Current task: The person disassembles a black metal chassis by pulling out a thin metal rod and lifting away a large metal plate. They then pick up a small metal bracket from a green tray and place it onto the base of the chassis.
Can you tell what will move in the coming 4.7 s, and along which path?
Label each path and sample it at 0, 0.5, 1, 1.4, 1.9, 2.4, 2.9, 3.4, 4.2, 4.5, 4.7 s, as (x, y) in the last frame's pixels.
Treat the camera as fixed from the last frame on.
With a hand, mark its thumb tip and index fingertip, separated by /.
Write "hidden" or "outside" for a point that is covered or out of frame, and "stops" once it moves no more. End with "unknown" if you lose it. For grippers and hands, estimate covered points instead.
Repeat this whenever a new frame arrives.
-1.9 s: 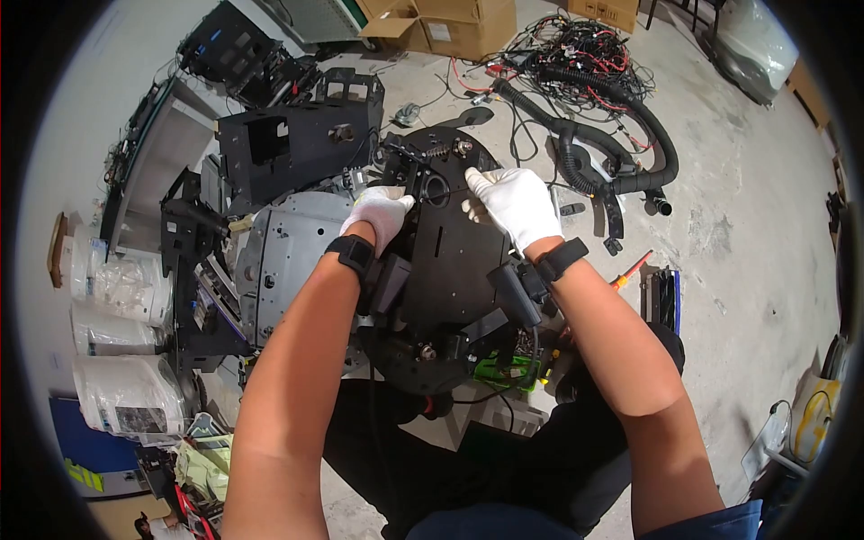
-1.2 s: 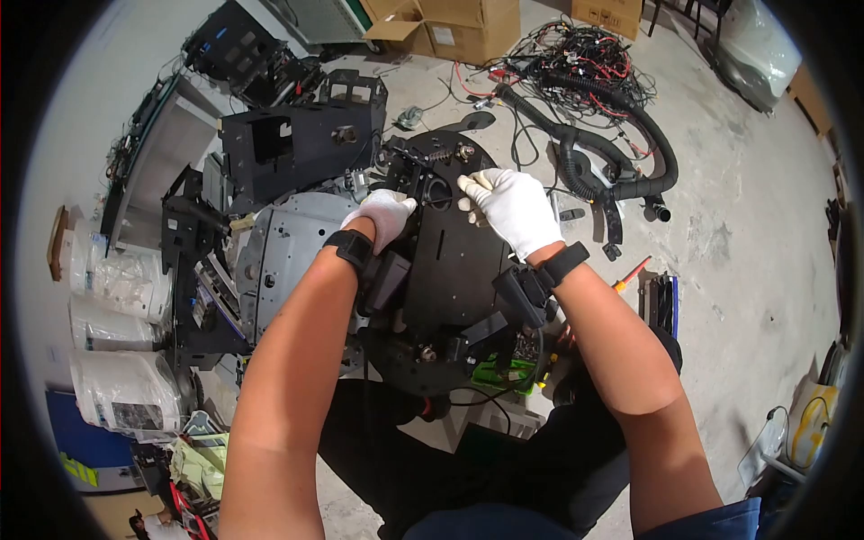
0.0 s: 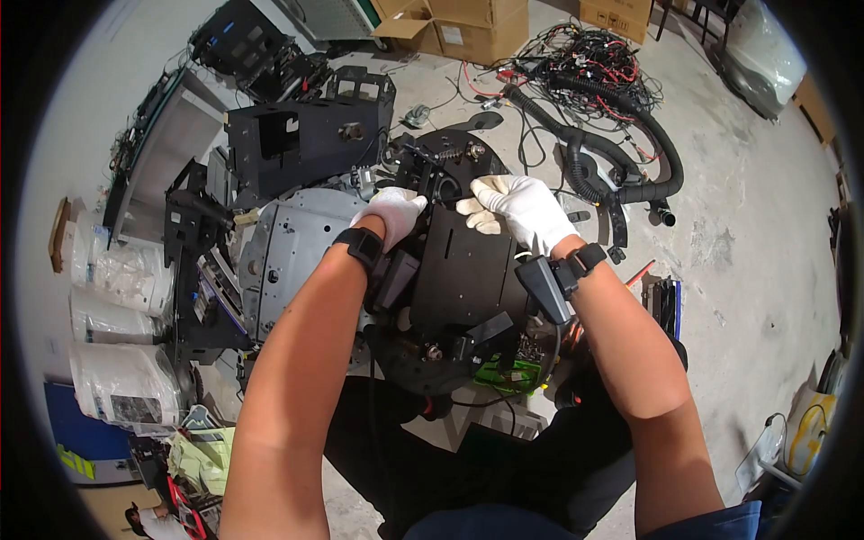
right hand: (477, 183)/(471, 193) (483, 203)/(486, 206) (479, 190)/(483, 200) (484, 188)/(475, 206) (488, 190)/(468, 215) (476, 185)/(476, 212) (458, 199)/(456, 224) (482, 209)/(476, 179) (478, 183)/(488, 201) (478, 178)/(481, 186) (475, 181)/(472, 183)

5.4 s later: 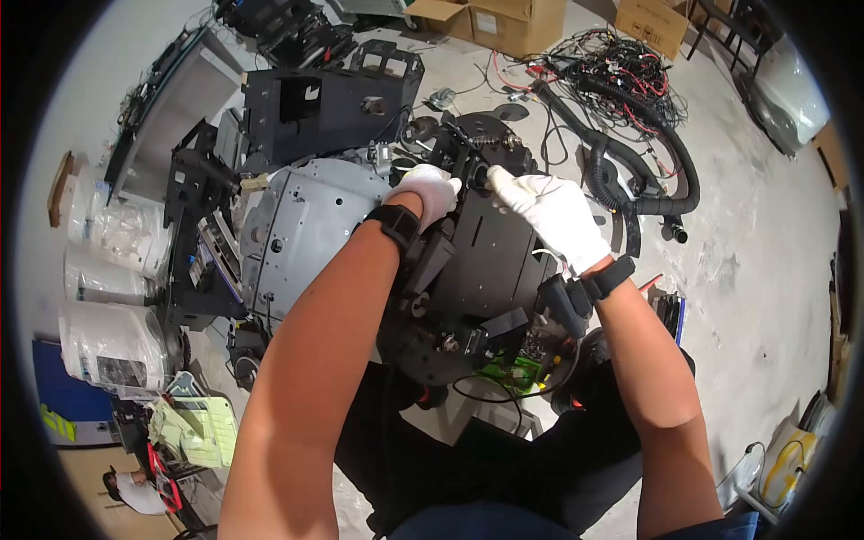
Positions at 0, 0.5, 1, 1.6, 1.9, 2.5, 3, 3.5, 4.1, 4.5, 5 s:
right hand: (505, 190)/(508, 203) (515, 187)/(498, 222) (512, 204)/(527, 194) (521, 170)/(517, 157) (527, 190)/(525, 178) (532, 180)/(515, 185) (524, 202)/(529, 210) (517, 176)/(522, 187) (525, 174)/(513, 183) (522, 179)/(513, 188) (517, 172)/(502, 187)

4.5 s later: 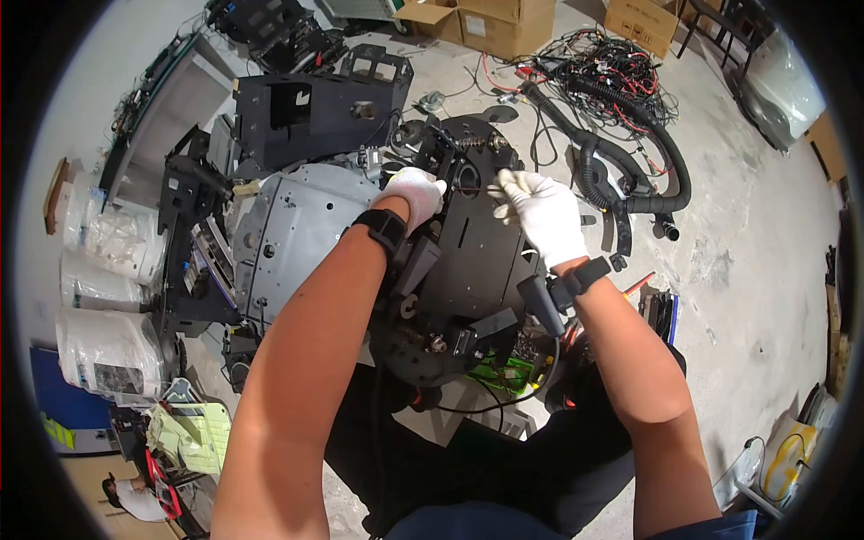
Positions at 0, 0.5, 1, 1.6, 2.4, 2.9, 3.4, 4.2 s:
black metal chassis plate with springs: (467, 250) (465, 249) (466, 250) (466, 250) (465, 248) (465, 249) (456, 265) (456, 265)
thin metal rod (hex key): (475, 189) (475, 189) (479, 191) (474, 185) (480, 188) (493, 164) (504, 166) (525, 178)
left hand: (444, 188)/(430, 197) (444, 188)/(429, 193) (442, 189)/(429, 191) (442, 189)/(430, 193) (439, 185)/(429, 174) (436, 197)/(431, 183) (361, 256)/(356, 232) (133, 161)/(187, 140)
right hand: (507, 180)/(499, 189) (500, 173)/(487, 188) (513, 202)/(518, 206) (496, 182)/(512, 188) (506, 170)/(505, 195) (521, 152)/(514, 159) (541, 164)/(524, 172) (543, 187)/(521, 205)

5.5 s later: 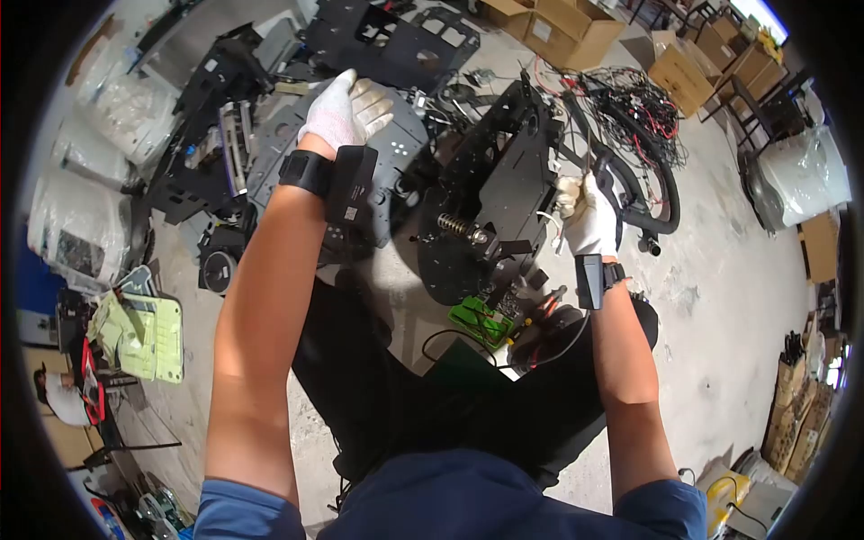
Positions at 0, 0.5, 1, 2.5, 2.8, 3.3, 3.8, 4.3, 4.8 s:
thin metal rod (hex key): (589, 151) (579, 156) (448, 156) (447, 185) (454, 198) (472, 186) (502, 243) (499, 246) (557, 214)
left hand: (350, 68)/(373, 80) (413, 146)/(434, 158) (446, 136)/(462, 142) (423, 146)/(443, 151) (439, 157)/(454, 160) (459, 161)/(475, 162) (423, 182)/(438, 189) (425, 212)/(429, 217) (433, 209)/(431, 209)
right hand: (594, 174)/(569, 177) (582, 179)/(559, 186) (459, 171)/(446, 194) (520, 272)/(511, 275) (519, 227)/(515, 228) (483, 214)/(474, 220) (517, 262)/(503, 277) (518, 260)/(512, 280) (566, 241)/(546, 259)

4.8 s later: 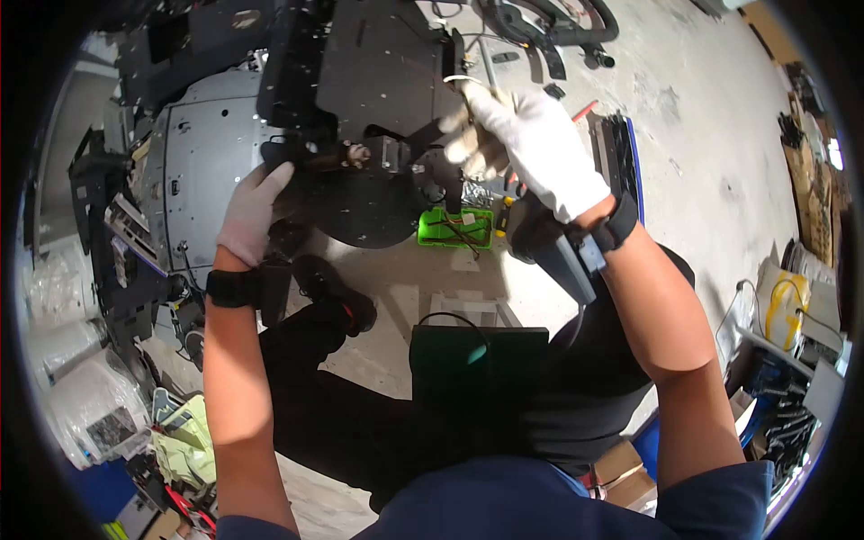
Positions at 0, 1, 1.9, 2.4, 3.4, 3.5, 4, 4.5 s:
black metal chassis plate with springs: (367, 94) (366, 91) (377, 77) (374, 76) (411, 44) (405, 43) (418, 42) (416, 42)
thin metal rod (hex key): (435, 61) outside outside (550, 2) (489, 46) (478, 35) outside outside
left hand: (288, 165)/(296, 162) (301, 170)/(301, 156) (305, 177)/(307, 153) (308, 176)/(315, 143) (353, 111)/(337, 72) (354, 107)/(334, 69) (371, 57)/(339, 43) (369, 56)/(339, 41)
right hand: (473, 90)/(460, 131) (572, 15)/(532, 28) (626, 5)/(575, 6) (568, 27)/(524, 42) (478, 100)/(483, 82) (474, 80)/(475, 74) (489, 55)/(475, 57) (494, 59)/(483, 60)

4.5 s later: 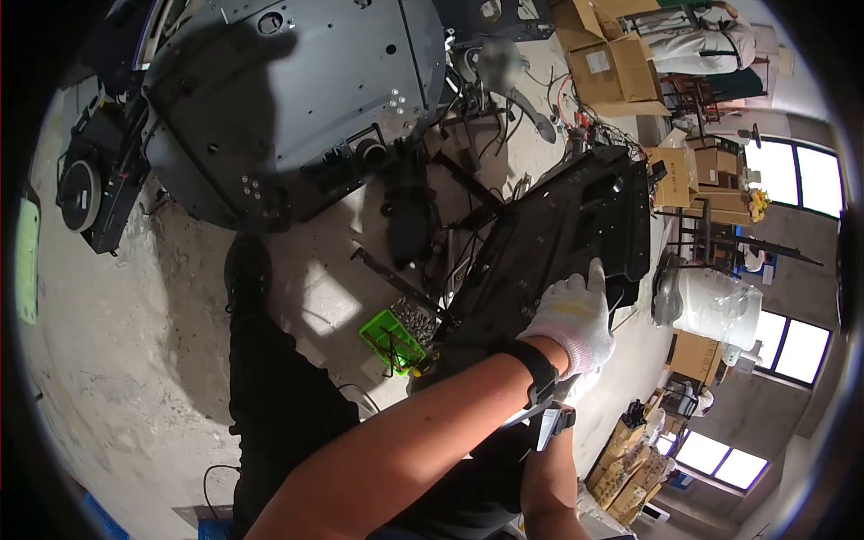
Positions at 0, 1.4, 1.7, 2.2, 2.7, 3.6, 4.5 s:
black metal chassis plate with springs: (553, 250) (561, 252) (583, 242) (595, 275) (585, 302) (599, 292) (585, 298)
thin metal rod (hex key): (625, 320) (622, 317) (606, 325) (612, 336) (619, 349) (656, 349) (661, 326)
left hand: (598, 327)/(587, 263) (599, 323)/(587, 260) (593, 322)/(581, 261) (563, 301)/(569, 292) (574, 308)/(575, 291) (580, 308)/(573, 295) (568, 312)/(563, 297)
right hand: (588, 345)/(576, 327) (582, 342)/(570, 328) (593, 336)/(584, 323) (596, 337)/(575, 327) (600, 374)/(595, 367) (640, 364)/(639, 354) (652, 351)/(637, 332)

